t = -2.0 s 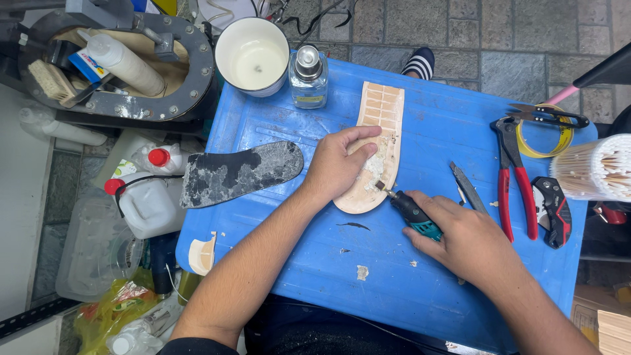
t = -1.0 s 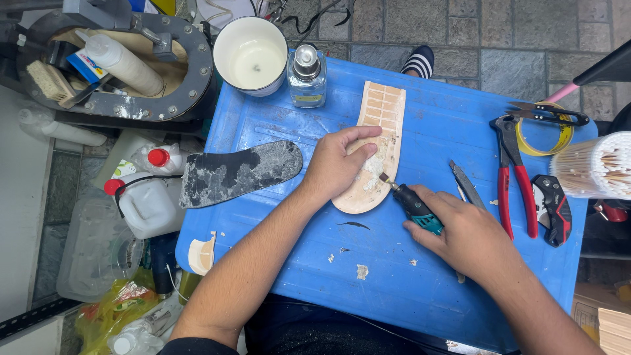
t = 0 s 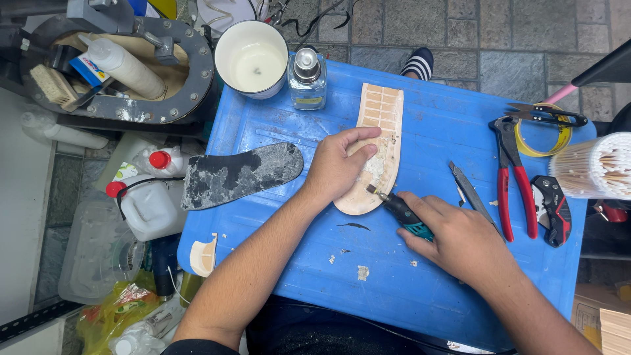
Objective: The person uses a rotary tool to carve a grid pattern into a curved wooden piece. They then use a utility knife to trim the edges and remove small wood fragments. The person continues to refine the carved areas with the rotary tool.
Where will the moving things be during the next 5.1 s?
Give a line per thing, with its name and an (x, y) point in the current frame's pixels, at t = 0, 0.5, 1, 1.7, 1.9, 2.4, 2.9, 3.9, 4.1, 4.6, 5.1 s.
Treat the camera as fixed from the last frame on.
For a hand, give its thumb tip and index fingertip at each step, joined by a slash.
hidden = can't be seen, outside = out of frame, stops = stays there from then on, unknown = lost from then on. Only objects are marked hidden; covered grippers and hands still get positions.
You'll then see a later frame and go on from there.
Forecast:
teal and black rotary tool: (424, 233) (423, 232) (434, 223) (435, 226) (437, 226) (435, 227) (430, 232) (435, 227) (430, 234) (435, 227) (429, 233)
right hand: (403, 237)/(400, 193) (401, 235)/(400, 191) (410, 226)/(414, 181) (407, 228)/(414, 185) (409, 229)/(414, 185) (408, 229)/(413, 186) (407, 235)/(407, 189) (408, 232)/(412, 188) (406, 237)/(406, 193) stops

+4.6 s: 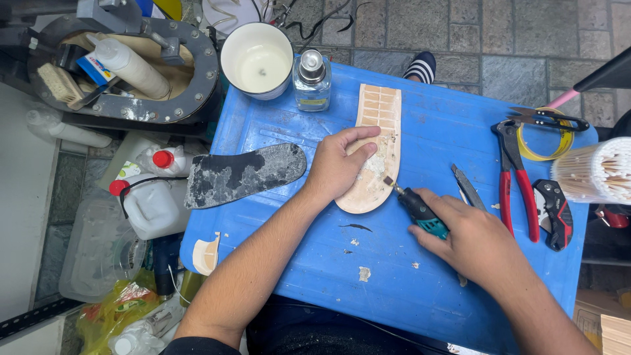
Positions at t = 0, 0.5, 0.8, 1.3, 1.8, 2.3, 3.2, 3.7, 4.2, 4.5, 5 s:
teal and black rotary tool: (437, 229) (431, 235) (423, 236) (425, 235) (429, 236) (433, 233) (433, 237) (449, 225) (474, 197) (469, 193) (463, 192)
tan sole-shaped piece with grid pattern: (375, 151) (375, 150) (374, 149) (375, 150) (375, 150) (376, 149) (378, 152) (380, 166) (388, 165) (376, 180) (376, 180)
left hand: (376, 146)/(380, 130) (376, 146)/(380, 130) (375, 145)/(379, 129) (375, 145)/(379, 129) (375, 146)/(380, 129) (376, 145)/(380, 130) (378, 147)/(382, 131) (379, 164)/(390, 155) (376, 177)/(371, 174) (379, 328)/outside unknown
right hand: (409, 234)/(414, 191) (406, 238)/(410, 192) (401, 239)/(403, 194) (402, 240)/(404, 194) (405, 240)/(410, 195) (407, 238)/(411, 192) (407, 241)/(411, 197) (423, 230)/(429, 186) (491, 161)/(471, 147) (494, 164)/(472, 145) (488, 165)/(466, 144)

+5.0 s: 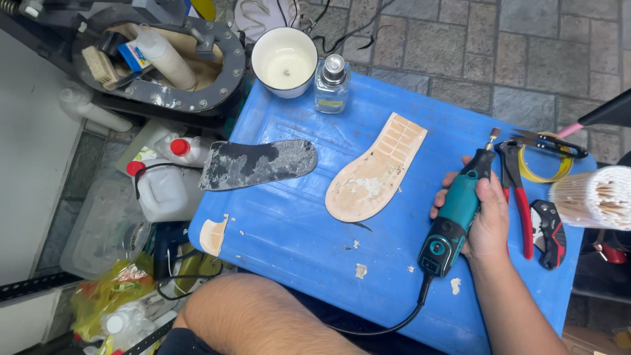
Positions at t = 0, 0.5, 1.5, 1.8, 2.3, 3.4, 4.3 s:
teal and black rotary tool: (459, 205) (460, 209) (451, 200) (451, 200) (448, 231) (439, 232) (434, 235)
right hand: (484, 179)/(465, 160) (483, 180)/(465, 161) (466, 183)/(464, 165) (460, 181)/(462, 165) (428, 227)/(425, 183) (410, 237)/(414, 190) (405, 238)/(408, 190)

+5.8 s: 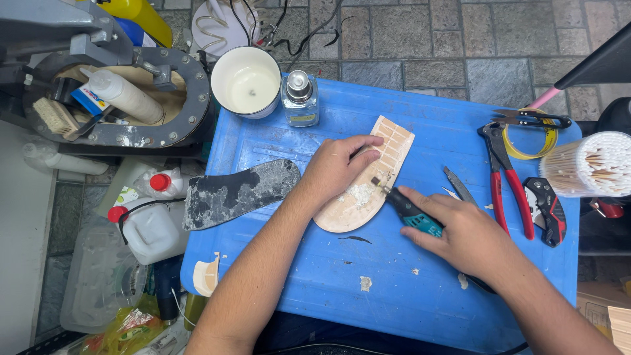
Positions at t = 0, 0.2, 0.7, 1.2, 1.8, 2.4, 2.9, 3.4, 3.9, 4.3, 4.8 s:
teal and black rotary tool: (431, 228) (431, 227) (435, 223) (438, 225) (433, 231) (434, 232) (431, 239) (431, 239) (433, 236) (446, 231) (443, 221)
tan sole-shaped piece with grid pattern: (367, 177) (366, 177) (367, 178) (366, 177) (367, 177) (368, 175) (367, 174) (367, 173) (366, 172) (372, 162) (375, 160)
left hand: (378, 156)/(380, 141) (379, 155)/(380, 142) (379, 155)/(379, 142) (377, 154)/(378, 141) (376, 151)/(376, 137) (372, 147)/(371, 133) (371, 146)/(370, 132) (369, 144)/(368, 131) (368, 142)/(365, 128) (370, 153)/(374, 133) (370, 157)/(376, 144)
right hand: (404, 237)/(397, 186) (403, 236)/(399, 187) (407, 234)/(400, 182) (410, 233)/(406, 184) (408, 239)/(401, 189) (407, 242)/(400, 190) (402, 246)/(395, 195) (403, 246)/(397, 196) (403, 244)/(399, 193) (420, 238)/(418, 186) (419, 227)/(415, 180)

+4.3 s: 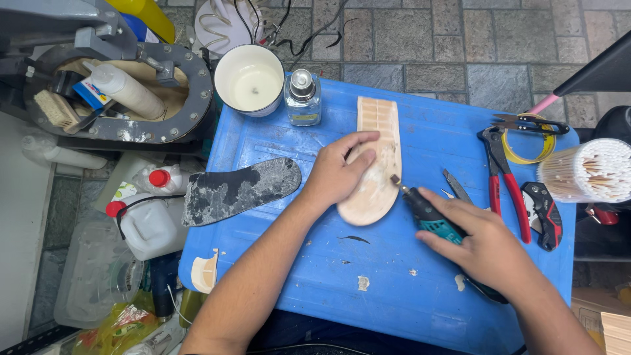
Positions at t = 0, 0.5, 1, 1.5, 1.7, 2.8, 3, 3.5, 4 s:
teal and black rotary tool: (447, 233) (444, 223) (437, 225) (433, 234) (437, 229) (442, 224) (446, 223) (438, 225) (436, 232)
left hand: (372, 154)/(376, 134) (372, 157)/(378, 145) (373, 156)/(377, 143) (374, 155)/(378, 142) (374, 156)/(378, 142) (376, 162)/(381, 151) (377, 166)/(384, 156) (375, 159)/(383, 151) (373, 154)/(382, 149)
right hand: (420, 239)/(420, 188) (419, 229)/(417, 182) (411, 232)/(406, 183) (408, 239)/(404, 190) (412, 236)/(407, 187) (416, 233)/(415, 187) (422, 231)/(419, 184) (411, 232)/(409, 185) (409, 242)/(407, 195)

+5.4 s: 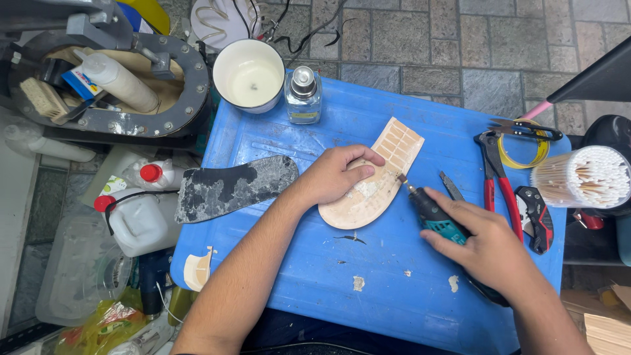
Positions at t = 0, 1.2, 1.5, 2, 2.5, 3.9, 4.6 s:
teal and black rotary tool: (451, 232) (445, 232) (445, 233) (432, 242) (431, 240) (445, 209) (455, 208)
tan sole-shaped piece with grid pattern: (376, 176) (373, 182) (373, 181) (375, 180) (374, 181) (368, 188) (368, 188)
left hand: (373, 170)/(381, 163) (371, 173)/(382, 164) (372, 173)/(383, 164) (372, 169)/(384, 163) (371, 168)/(384, 163) (421, 270)/(404, 224) (417, 271)/(421, 224)
right hand: (424, 239)/(426, 189) (420, 239)/(418, 192) (418, 240)/(419, 191) (406, 248)/(404, 200) (404, 248)/(402, 199) (464, 190)/(453, 159) (486, 190)/(470, 163)

